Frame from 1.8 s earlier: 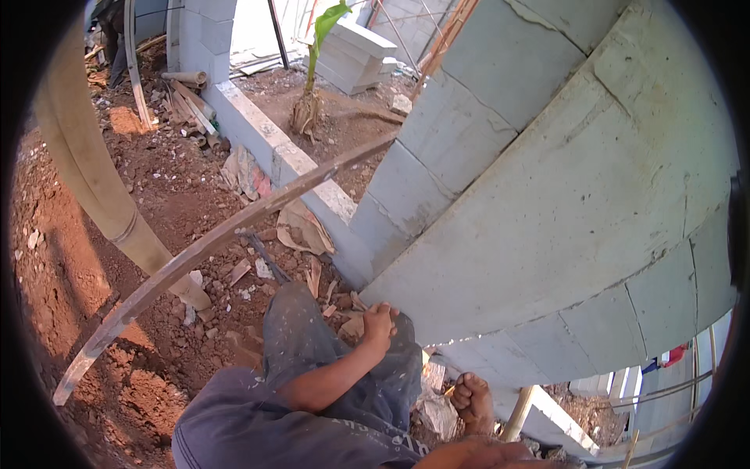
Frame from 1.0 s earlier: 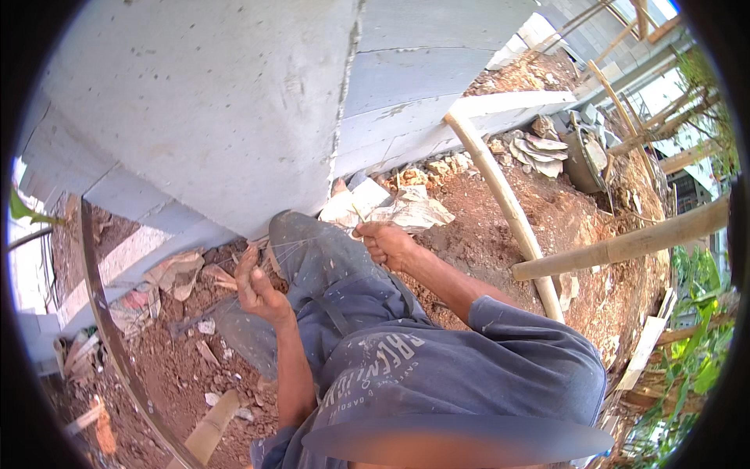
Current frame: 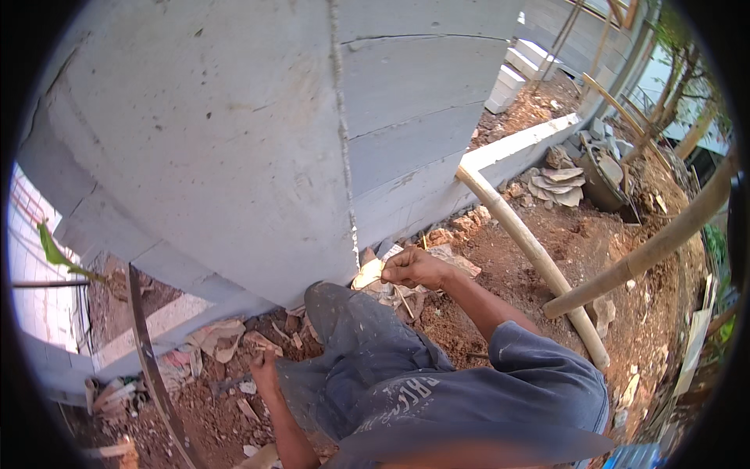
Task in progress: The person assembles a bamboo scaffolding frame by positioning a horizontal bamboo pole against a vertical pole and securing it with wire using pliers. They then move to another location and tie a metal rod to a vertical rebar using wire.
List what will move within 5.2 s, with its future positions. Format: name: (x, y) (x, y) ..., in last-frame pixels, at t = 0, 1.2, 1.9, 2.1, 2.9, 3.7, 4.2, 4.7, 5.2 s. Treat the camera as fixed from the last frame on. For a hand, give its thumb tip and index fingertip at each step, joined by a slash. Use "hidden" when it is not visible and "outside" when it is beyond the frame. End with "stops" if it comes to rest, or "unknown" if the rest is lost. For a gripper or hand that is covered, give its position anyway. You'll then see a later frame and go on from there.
long wooden slat: (148, 361) (148, 361) outside outside outside outside outside outside outside
thin tie wire: (396, 288) (367, 360) hidden hidden hidden hidden hidden hidden hidden
left hand: (268, 344)/(271, 359) (263, 393)/(263, 399) outside outside outside outside outside outside outside
right hand: (385, 280)/(389, 284) (370, 348)/(371, 351) (327, 342)/(335, 348) (330, 353)/(339, 358) (339, 362)/(346, 360) (309, 359)/(301, 356) (278, 376)/(263, 376) (314, 383)/(303, 385) (315, 375)/(306, 377)

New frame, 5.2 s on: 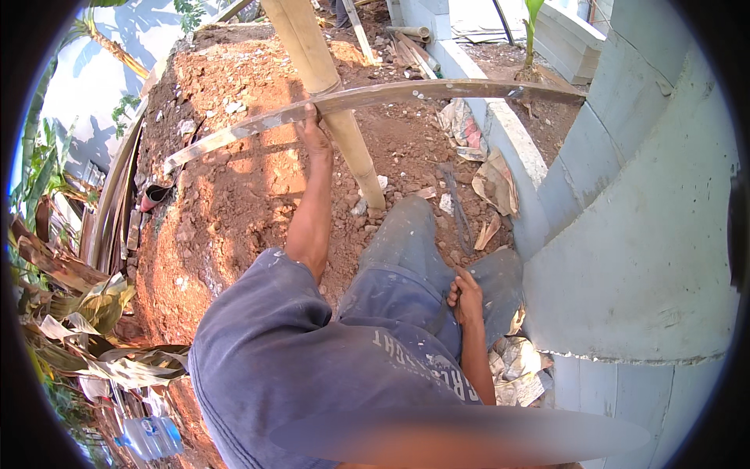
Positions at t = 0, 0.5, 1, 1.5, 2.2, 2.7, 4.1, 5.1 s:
thin tie wire: hidden hidden hidden hidden hidden hidden (356, 126) (333, 101)
left hand: (307, 104)/(309, 100) (306, 105)/(313, 101) (304, 101)/(313, 100) (313, 106)/(313, 103) (324, 111)/(321, 115) (326, 111)/(317, 104) (324, 108)/(336, 120) (329, 106)/(344, 114)
right hand: (457, 278)/(455, 267) (455, 277)/(453, 266) (456, 275)/(456, 260) (462, 273)/(459, 257) (444, 168)/(440, 148) (393, 102)/(386, 92) (363, 142)/(365, 140) (322, 90)/(306, 82)

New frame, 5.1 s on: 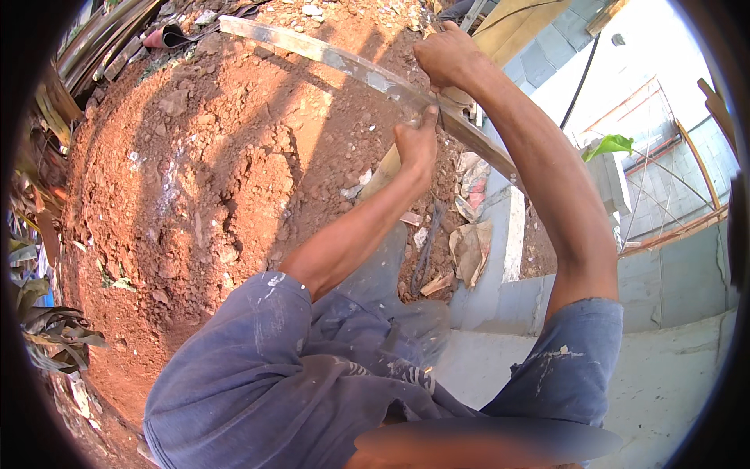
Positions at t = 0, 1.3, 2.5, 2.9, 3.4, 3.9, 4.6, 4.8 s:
thin tie wire: (439, 108) (443, 103) (459, 110) (451, 113) (437, 115) (435, 115) (435, 123) (432, 122)
left hand: (433, 109)/(438, 126) (444, 107)/(440, 130) (433, 101)/(431, 116) (430, 99)/(427, 113) (428, 96)/(434, 110) (432, 117)/(432, 118) (434, 125)/(431, 126) (427, 124)/(421, 126)
right hand: (439, 88)/(433, 68) (491, 49)/(472, 44) (490, 122)/(492, 124) (475, 131)/(475, 129) (445, 147)/(442, 130) (421, 142)/(433, 128) (425, 163)/(428, 151) (431, 146)/(419, 151)

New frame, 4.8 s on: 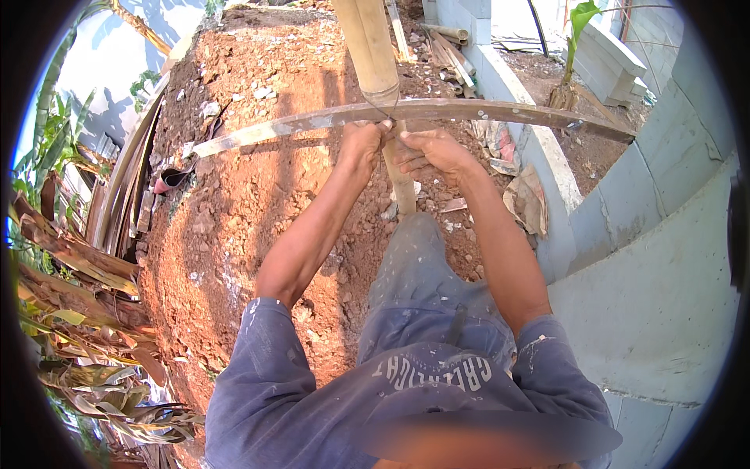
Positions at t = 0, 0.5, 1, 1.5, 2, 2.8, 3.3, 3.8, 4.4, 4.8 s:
thin tie wire: (390, 117) (393, 114) (394, 115) (393, 115) (396, 113) (397, 105) (369, 100) (390, 106) (378, 96) (406, 105)
left hand: (388, 122)/(387, 126) (390, 118)/(393, 122) (391, 124)/(395, 133) (394, 123)/(398, 127) (403, 123)/(408, 134) (416, 78)/(415, 73) (441, 61)/(450, 46) (395, 115)/(413, 122) (403, 101)/(408, 108) (397, 102)/(408, 113)
right hand: (400, 138)/(397, 147) (405, 124)/(407, 125) (405, 118)/(417, 118) (403, 110)/(410, 107) (412, 95)/(415, 93) (401, 138)/(405, 138) (398, 112)/(401, 105) (408, 98)/(415, 93) (404, 104)/(408, 99) (425, 125)/(433, 130)

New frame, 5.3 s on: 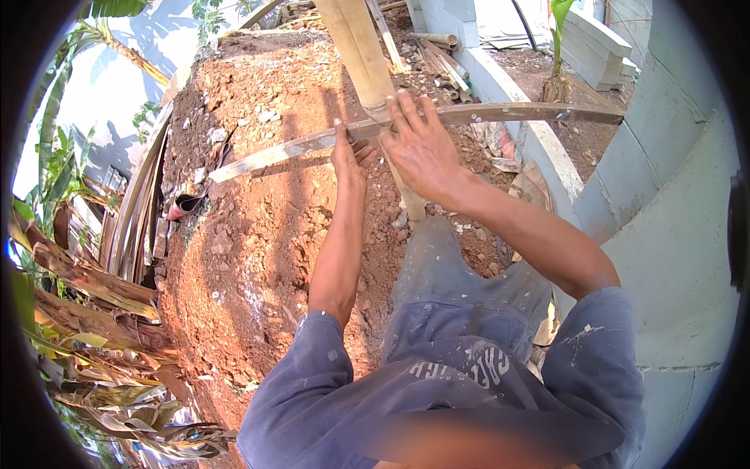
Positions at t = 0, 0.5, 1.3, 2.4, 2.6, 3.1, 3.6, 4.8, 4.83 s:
long wooden slat: (381, 125) (376, 109) (396, 110) (402, 119) stops
metal pincer pliers: hidden hidden hidden (578, 312) (548, 318) (481, 118) (442, 84) (431, 114) (433, 116)
left hand: (349, 119)/(363, 127) (311, 110)/(321, 110) (323, 108)/(333, 107) (349, 115)/(354, 114) (353, 112)/(359, 113) (350, 110)/(361, 113) (355, 108)/(364, 106) (417, 87)/(433, 93) (421, 89)/(432, 94)
right hand: (405, 157)/(400, 143) (549, 325)/(549, 324) (521, 340)/(526, 342) (576, 312)/(572, 298) (544, 302)/(542, 305) (500, 134)/(487, 114) (451, 88)/(441, 72) (464, 128)/(437, 106) (465, 137)/(436, 109)

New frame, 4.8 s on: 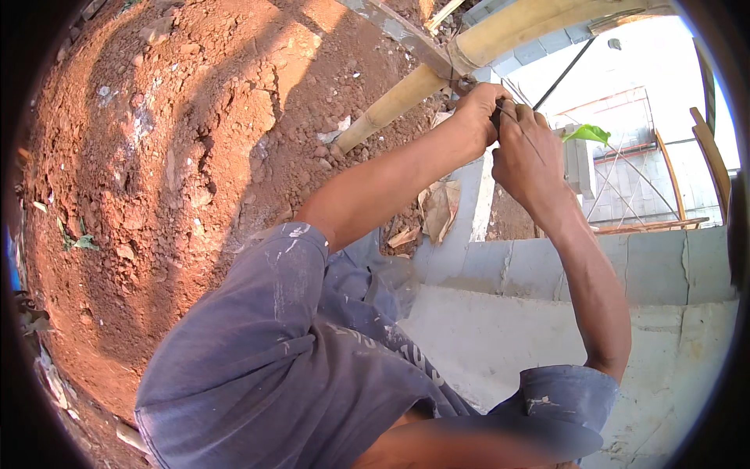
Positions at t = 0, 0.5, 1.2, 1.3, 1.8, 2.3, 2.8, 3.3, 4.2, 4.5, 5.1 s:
metal pincer pliers: (496, 111) (439, 123) (457, 130) (440, 125) (386, 70) (396, 75) (461, 134) (513, 96) (465, 139) (474, 141) (440, 128)
left hand: (509, 87)/(507, 98) (458, 115)/(460, 113) (471, 102)/(463, 104) (467, 102)/(458, 107) (430, 82)/(397, 63) (425, 95)/(403, 70) (476, 92)/(469, 102) (499, 73)/(513, 80) (480, 114)/(472, 116) (486, 96)/(478, 114) (459, 91)/(456, 104)
right hand: (506, 152)/(509, 114) (412, 155)/(427, 143) (447, 166)/(468, 144) (420, 163)/(436, 143) (364, 47)/(354, 45) (348, 60)/(348, 60) (453, 154)/(444, 150) (551, 114)/(545, 98) (453, 180)/(478, 151) (468, 178)/(481, 150) (421, 160)/(418, 152)

